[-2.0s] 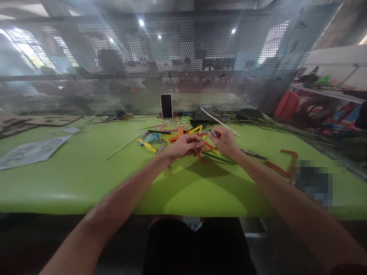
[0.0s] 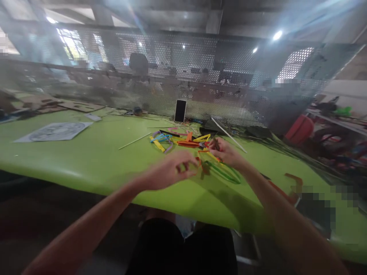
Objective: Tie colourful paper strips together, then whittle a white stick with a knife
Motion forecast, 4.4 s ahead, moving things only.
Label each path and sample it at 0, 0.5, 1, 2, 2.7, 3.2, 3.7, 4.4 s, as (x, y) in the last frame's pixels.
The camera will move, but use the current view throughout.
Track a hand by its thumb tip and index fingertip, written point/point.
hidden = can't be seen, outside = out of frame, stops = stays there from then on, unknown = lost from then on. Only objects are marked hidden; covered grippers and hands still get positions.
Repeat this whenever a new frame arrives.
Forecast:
left hand: (193, 172)/(197, 169) (214, 147)/(209, 148) (208, 151)/(206, 151) (211, 147)/(209, 148) (211, 146)/(208, 147) stops
right hand: (209, 150)/(211, 146) (209, 148)/(212, 145) (212, 141)/(216, 142) (213, 143)/(213, 148) (212, 143)/(212, 147) stops

